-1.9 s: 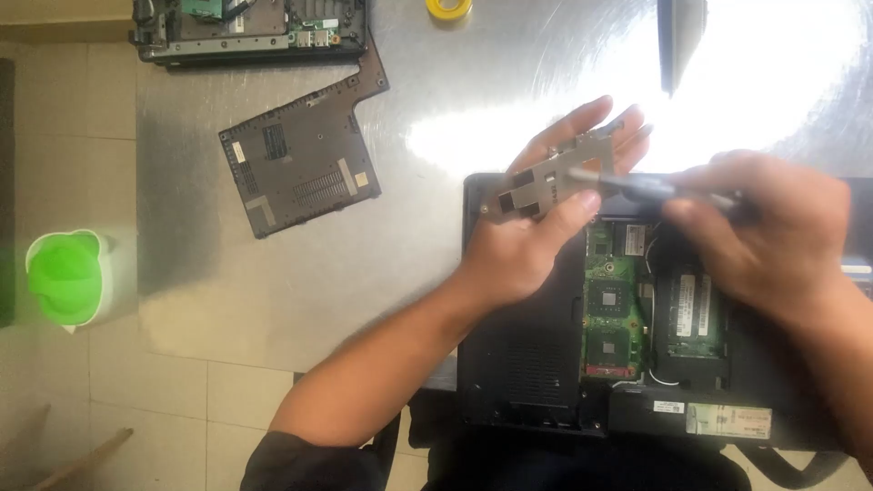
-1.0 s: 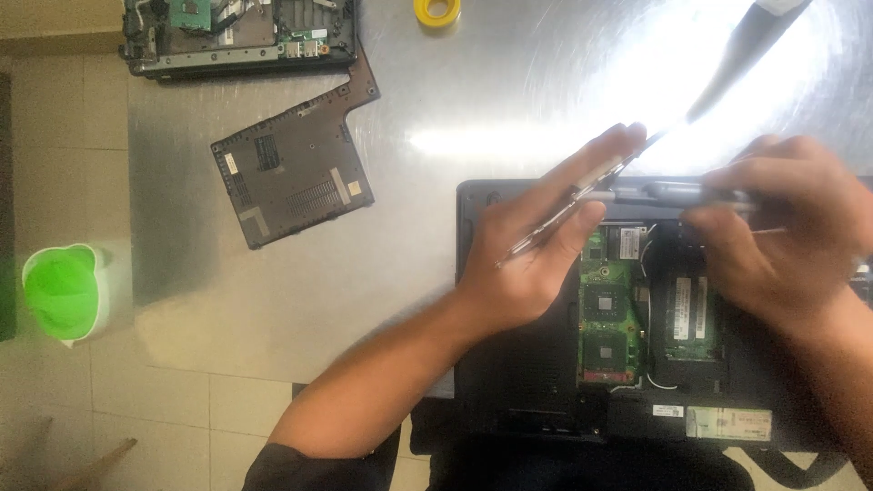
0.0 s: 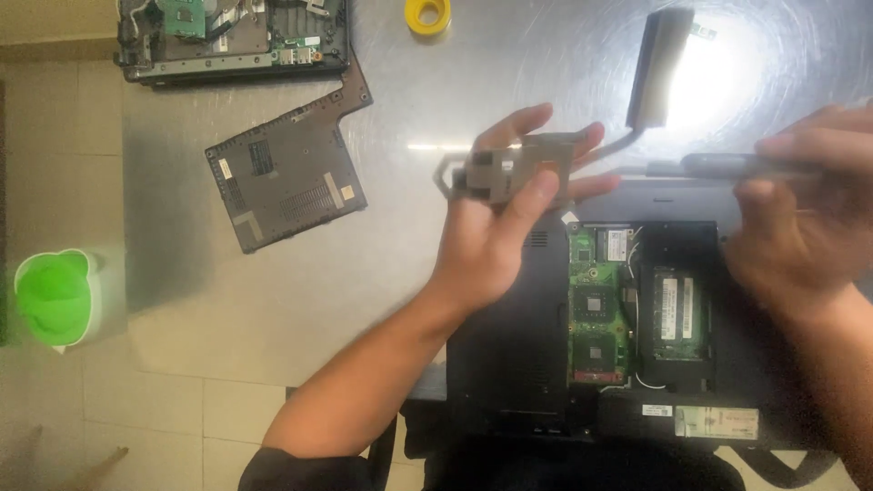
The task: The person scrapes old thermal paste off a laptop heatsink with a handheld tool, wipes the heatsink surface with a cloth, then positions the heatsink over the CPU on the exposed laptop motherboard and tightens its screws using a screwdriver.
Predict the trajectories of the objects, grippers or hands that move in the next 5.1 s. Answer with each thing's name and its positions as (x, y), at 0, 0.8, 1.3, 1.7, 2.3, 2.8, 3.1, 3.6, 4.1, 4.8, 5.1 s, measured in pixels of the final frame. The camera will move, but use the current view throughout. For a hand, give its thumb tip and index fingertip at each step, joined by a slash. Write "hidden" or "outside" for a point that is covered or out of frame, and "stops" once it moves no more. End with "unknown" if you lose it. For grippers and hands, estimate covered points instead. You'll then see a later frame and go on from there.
metal heatsink with copper pipe: (547, 166) (575, 181) (559, 159) (551, 159) (531, 159) (556, 151) (554, 143) (552, 138) (552, 142) (554, 136) (561, 136)
gray-handled scraper tool: (730, 168) (647, 165) (639, 174) (664, 157) (631, 191) (638, 170) (662, 156) (630, 191) (630, 202) (625, 177) (618, 199)
left hand: (555, 179)/(556, 115) (590, 230)/(603, 204) (578, 194)/(577, 125) (572, 200)/(561, 119) (570, 203)/(523, 120) (523, 175)/(528, 122) (526, 173)/(527, 106) (524, 168)/(529, 98) (525, 168)/(528, 97) (516, 168)/(532, 92) (519, 170)/(541, 97)
right hand: (759, 181)/(775, 146) (670, 163)/(701, 169) (661, 179)/(657, 181) (695, 164)/(697, 160) (656, 203)/(662, 192) (651, 188)/(665, 182) (685, 165)/(695, 166) (640, 206)/(661, 197) (640, 222)/(657, 207) (648, 179)/(661, 192) (636, 199)/(649, 199)

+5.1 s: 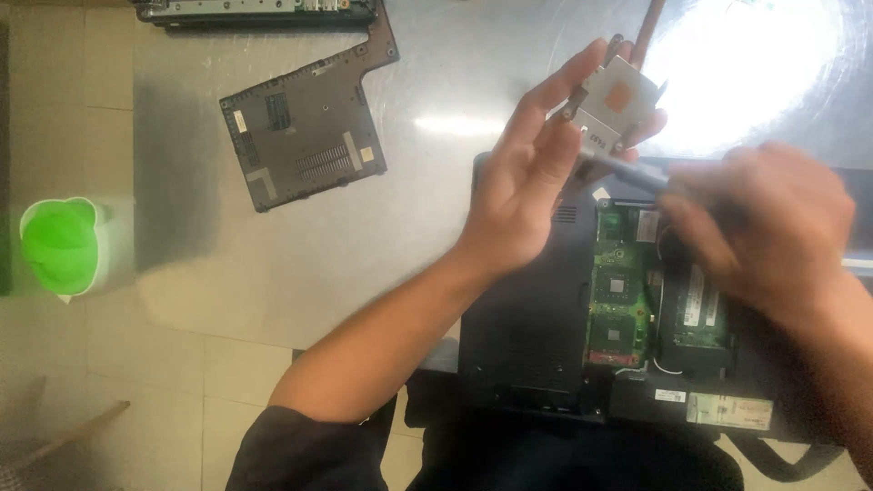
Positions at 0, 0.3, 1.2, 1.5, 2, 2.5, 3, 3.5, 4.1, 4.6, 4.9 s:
metal heatsink with copper pipe: (617, 98) (621, 103) (651, 82) (648, 84) (651, 88) (651, 91) (681, 121) (604, 130) (544, 138) (550, 128) (552, 138)
gray-handled scraper tool: (655, 179) (662, 159) (713, 118) (708, 114) (675, 157) (722, 109) (702, 154) (768, 149) (669, 168) (681, 168) (669, 170)
left hand: (569, 133)/(597, 55) (571, 132)/(599, 59) (588, 141)/(594, 71) (591, 144)/(598, 75) (592, 145)/(599, 75) (589, 144)/(603, 74) (628, 193)/(633, 119) (608, 155)/(586, 133) (572, 130)/(561, 146) (576, 130)/(553, 113) (582, 135)/(588, 97)
right hand: (675, 179)/(688, 180) (682, 169)/(698, 174) (744, 120)/(750, 149) (737, 118)/(749, 139) (687, 175)/(699, 167) (741, 111)/(755, 129) (717, 160)/(730, 150) (748, 134)/(787, 139) (674, 184)/(689, 175) (704, 175)/(715, 154) (677, 183)/(686, 169)

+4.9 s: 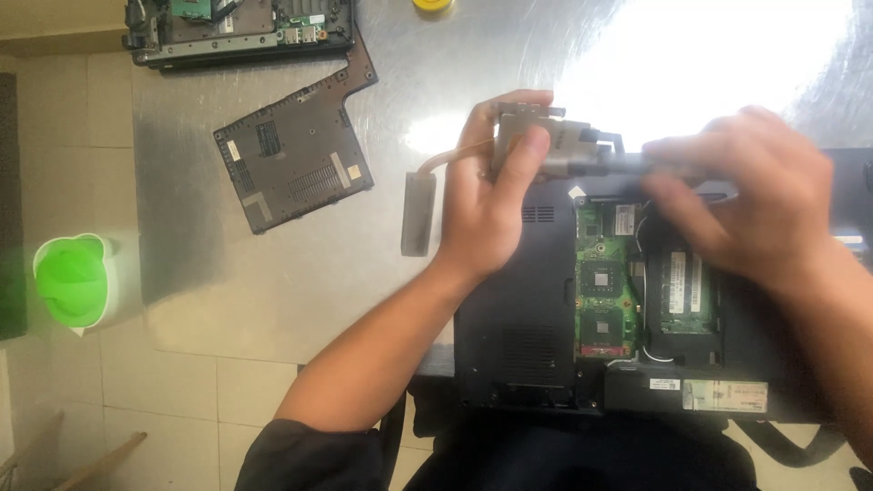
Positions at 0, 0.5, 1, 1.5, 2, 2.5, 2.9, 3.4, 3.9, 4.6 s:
metal heatsink with copper pipe: (516, 142) (517, 147) (534, 175) (536, 184) (549, 193) (543, 204) stops
gray-handled scraper tool: (636, 164) (658, 144) (644, 190) (644, 181) (649, 187) (679, 175) (653, 199) (677, 179) (650, 195) (666, 182)
left hand: (540, 137)/(546, 102) (542, 142)/(554, 123) (553, 172)/(570, 165) (557, 180)/(571, 184) (529, 150)/(575, 198) (502, 160)/(556, 216) (499, 165)/(559, 221) (508, 162)/(564, 213) (512, 163)/(557, 213) (546, 161)/(522, 220)
right hand: (644, 175)/(651, 161) (679, 137)/(687, 136) (661, 191)/(651, 169) (671, 188)/(670, 161) (675, 195)/(673, 177) (722, 168)/(713, 155) (684, 198)/(674, 180) (707, 174)/(701, 165) (682, 197)/(676, 184) (700, 176)/(689, 156)

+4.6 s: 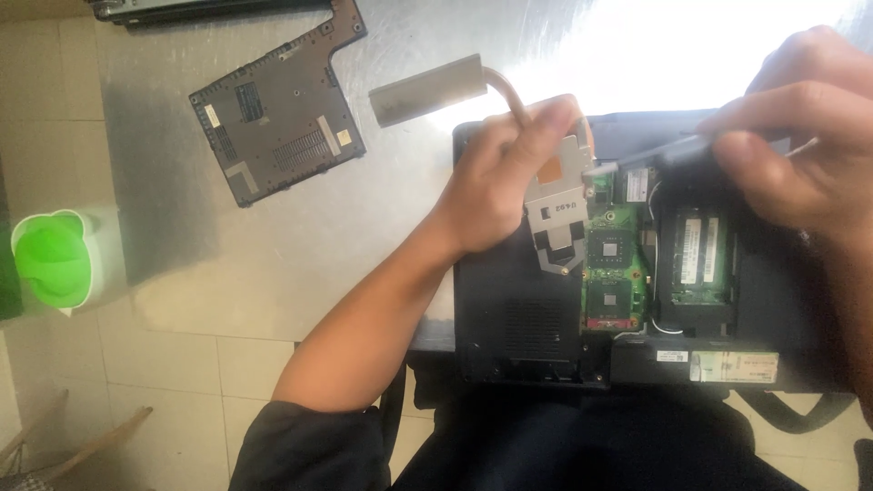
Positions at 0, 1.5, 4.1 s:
metal heatsink with copper pipe: (552, 170) (545, 143) (560, 341)
gray-handled scraper tool: (685, 146) outside hidden
left hand: (559, 118)/(529, 188) (558, 91)/(596, 89) (568, 360)/(526, 281)
right hand: (724, 138)/(711, 117) (847, 11)/(833, 41) (782, 414)/(832, 431)

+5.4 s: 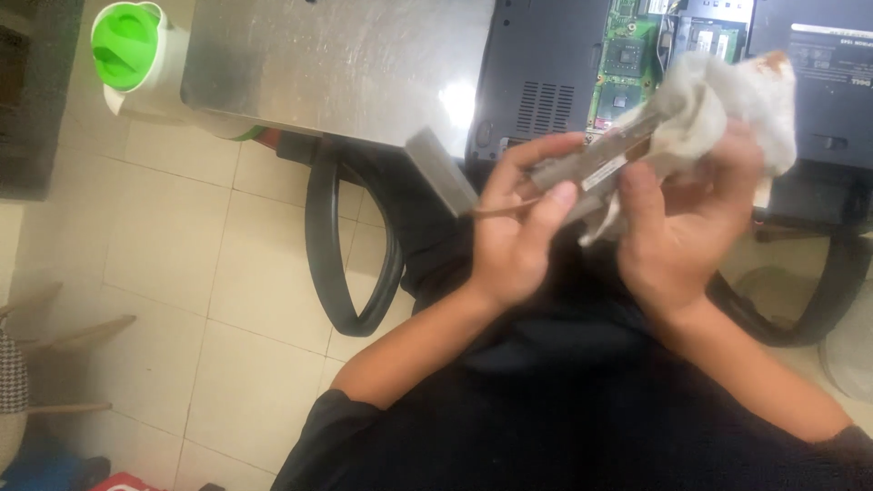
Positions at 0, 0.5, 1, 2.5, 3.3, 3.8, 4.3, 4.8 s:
metal heatsink with copper pipe: (566, 184) (558, 189) (568, 183) (586, 137) (536, 81) (566, 25) outside (618, 43)
stained white cloth: (709, 116) (705, 130) (689, 121) (679, 154) (692, 162) hidden hidden hidden
left hand: (568, 187)/(568, 145) (573, 192)/(570, 144) (586, 191)/(577, 149) (596, 151)/(581, 103) (553, 100)/(524, 43) (575, 52)/outside outside (619, 48)/outside
right hand: (642, 153)/(687, 137) (763, 125)/(756, 117) (634, 161)/(638, 171) (676, 166)/(675, 157) (737, 144)/(751, 151) unknown

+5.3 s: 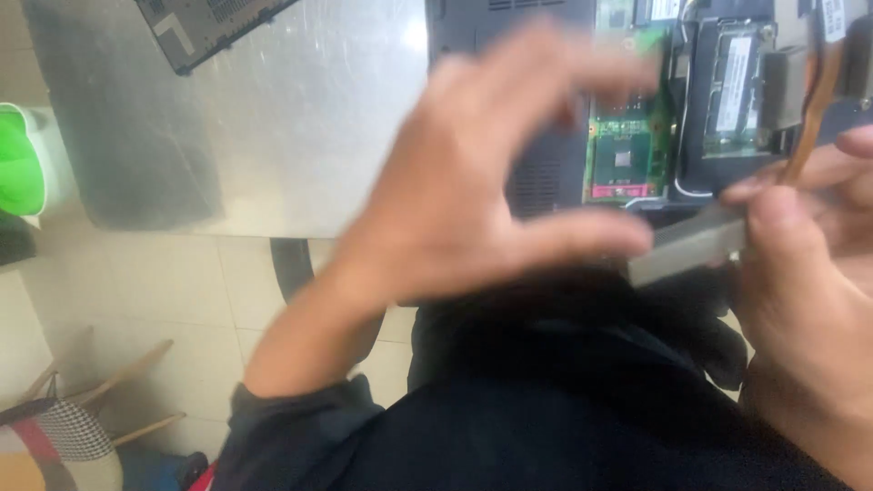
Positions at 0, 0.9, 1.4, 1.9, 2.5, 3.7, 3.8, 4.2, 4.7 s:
metal heatsink with copper pipe: (816, 95) (662, 158) (634, 160) (623, 158) (631, 156) (622, 155) stops
left hand: (653, 249)/(644, 87) (554, 280)/(543, 244) (541, 278)/(531, 239) (536, 273)/(526, 236) (540, 271)/(532, 237) (531, 259)/(510, 248) (531, 259)/(511, 248) (535, 254)/(518, 240) (581, 243)/(575, 198)
right hand: (772, 197)/(826, 142) (692, 198)/(743, 125) (638, 192)/(662, 138) (632, 196)/(654, 131) (648, 169)/(667, 156) (635, 169)/(660, 141) (634, 173)/(663, 140) (632, 176)/(656, 136) (636, 175)/(662, 128)

